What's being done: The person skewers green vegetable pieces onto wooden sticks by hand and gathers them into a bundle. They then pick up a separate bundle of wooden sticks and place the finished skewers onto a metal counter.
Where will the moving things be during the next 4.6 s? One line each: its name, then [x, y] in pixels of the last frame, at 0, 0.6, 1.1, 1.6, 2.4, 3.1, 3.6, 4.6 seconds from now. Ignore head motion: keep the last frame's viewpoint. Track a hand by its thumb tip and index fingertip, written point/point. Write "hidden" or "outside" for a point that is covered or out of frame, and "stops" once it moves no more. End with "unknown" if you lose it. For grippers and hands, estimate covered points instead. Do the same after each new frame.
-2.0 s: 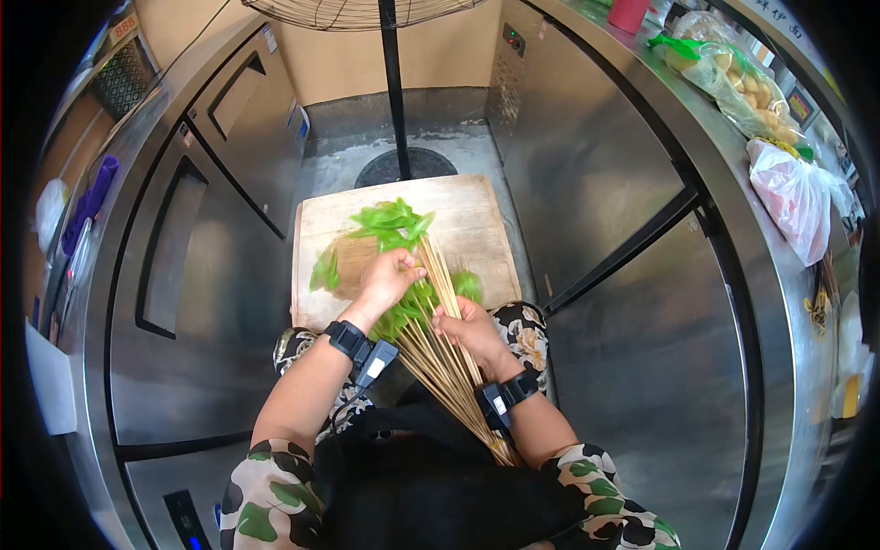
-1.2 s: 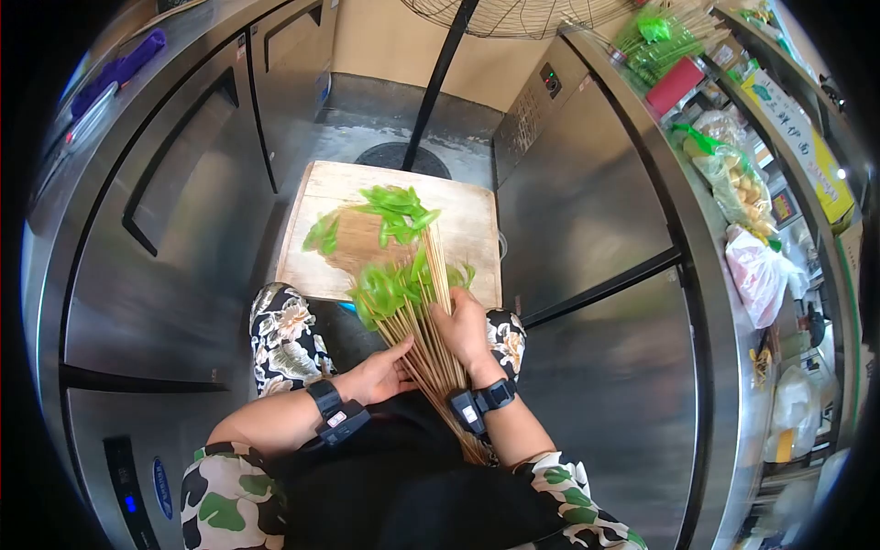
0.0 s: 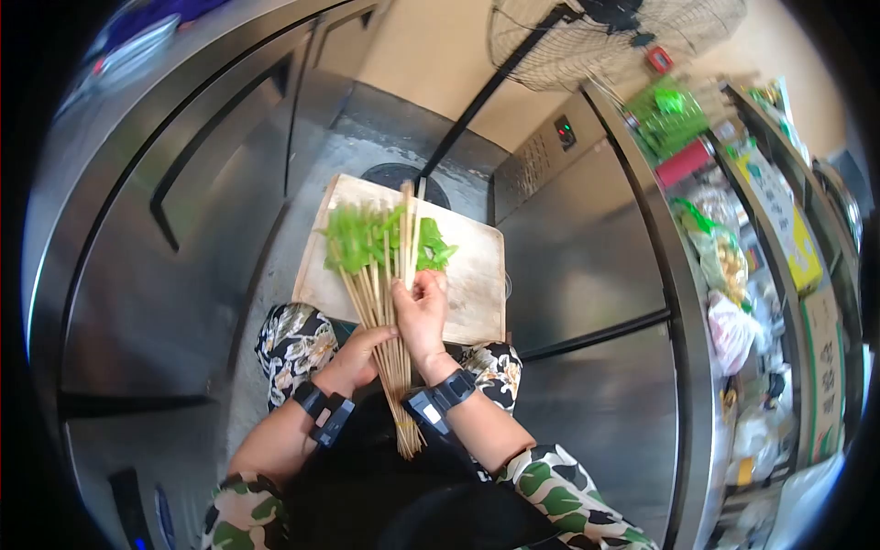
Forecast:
bundle of green vegetable skewers: [377, 309] [335, 305] [360, 300] [357, 306] [362, 312] [361, 311] [371, 313] [406, 232]
thin bunch of bare wooden sticks: [407, 282] [369, 293] [395, 294] [395, 300] [407, 313] [523, 291] [470, 333] [359, 294]
left hand: [394, 330]/[404, 316] [354, 331]/[360, 310] [374, 329]/[380, 311] [375, 331]/[379, 310] [378, 335]/[387, 323] [375, 333]/[383, 319] [383, 338]/[387, 333] [449, 341]/[442, 331]
right hand: [399, 283]/[404, 284] [360, 303]/[368, 302] [382, 305]/[382, 298] [384, 308]/[381, 293] [414, 294]/[399, 309] [545, 262]/[531, 274] [456, 359]/[452, 370] [414, 390]/[415, 354]

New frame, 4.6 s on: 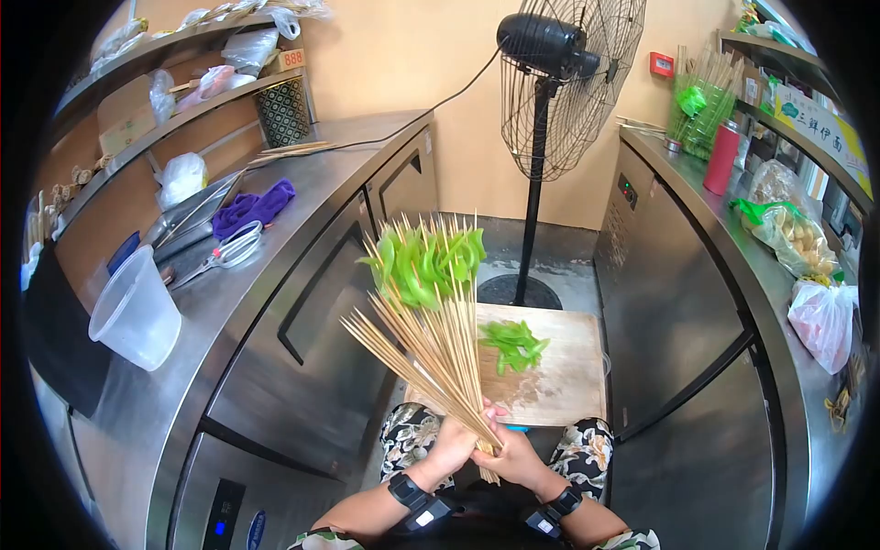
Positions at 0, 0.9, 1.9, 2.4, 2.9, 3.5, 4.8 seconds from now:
bundle of green vegetable skewers: [445, 337] [292, 174] [297, 190] stops
thin bunch of bare wooden sticks: [424, 385] [526, 375] [445, 401] [463, 407] [432, 371] [426, 369] [426, 357]
left hand: [493, 414]/[491, 408] [311, 171]/[304, 179] [476, 433]/[481, 405] [487, 435]/[491, 443] [434, 362]/[433, 370] [432, 360]/[434, 369] [437, 368]/[431, 379]
right hand: [470, 456]/[475, 428] [526, 439]/[525, 445] [485, 469]/[486, 479] [478, 474]/[480, 485] [477, 477]/[478, 479] [670, 355]/[669, 351] unknown

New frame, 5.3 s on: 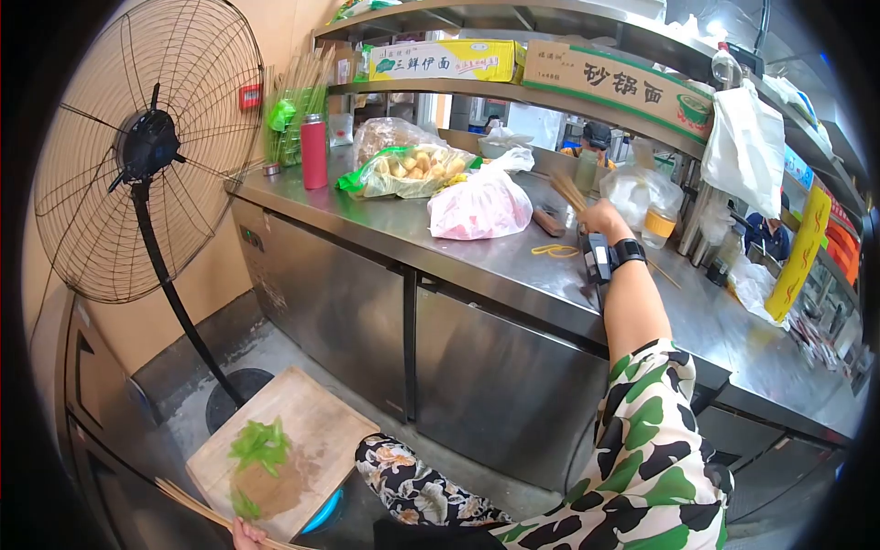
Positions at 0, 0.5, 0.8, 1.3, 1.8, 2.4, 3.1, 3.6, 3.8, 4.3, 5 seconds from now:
thin bunch of bare wooden sticks: [227, 522] [236, 528] [238, 524] [238, 528] [234, 528] [234, 524] [236, 527] [238, 527] [235, 526] [243, 532] [237, 517]
thick banded bundle of wooden sticks: [576, 201] [514, 149] [319, 306] [334, 463] [339, 466] [333, 471] [334, 466] [335, 466] [334, 466] [302, 458] [254, 504]
left hand: [235, 520]/[244, 532] [232, 519]/[240, 525] [234, 517]/[242, 528] [234, 517]/[239, 520] [225, 519]/[237, 520] [227, 515]/[238, 518] [230, 517]/[238, 518] [229, 516]/[239, 518] [226, 517]/[237, 518] [237, 526]/[248, 529] [247, 511]/[256, 511]
right hand: [578, 218]/[585, 220] [538, 185]/[522, 179] [347, 396]/[343, 385] [353, 498]/[354, 494] [356, 508]/[360, 505] [351, 508]/[354, 504] [352, 511]/[354, 506] [351, 508]/[354, 503] [349, 506]/[350, 499] [323, 499]/[327, 496] [280, 531]/[278, 536]

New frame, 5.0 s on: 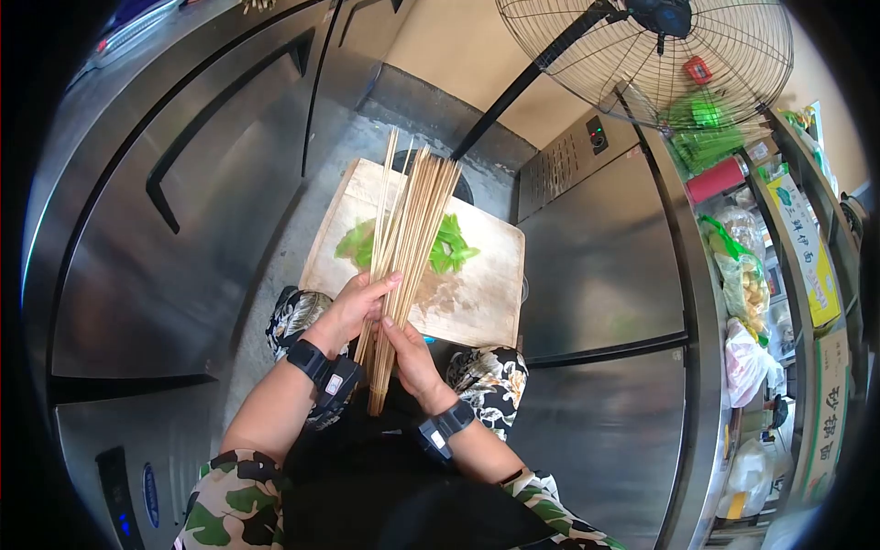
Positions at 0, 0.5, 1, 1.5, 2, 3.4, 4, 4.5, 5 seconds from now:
thin bunch of bare wooden sticks: [377, 261] [374, 266] [372, 275] stops
thick banded bundle of wooden sticks: [406, 275] [404, 291] [411, 299] [412, 305] [403, 306] [405, 323] stops
left hand: [398, 274]/[400, 281] [397, 278]/[399, 285] [391, 278]/[397, 284] [399, 284]/[401, 290] [380, 262]/[400, 278] [401, 293]/[400, 295] [404, 285]/[399, 294] stops
right hand: [389, 319]/[377, 315] [408, 319]/[392, 322] [405, 328]/[400, 316] [395, 333]/[397, 318] [384, 340]/[384, 332] [407, 333]/[395, 329] [383, 349]/[384, 346] [395, 344]/[386, 345] [402, 344]/[394, 340]

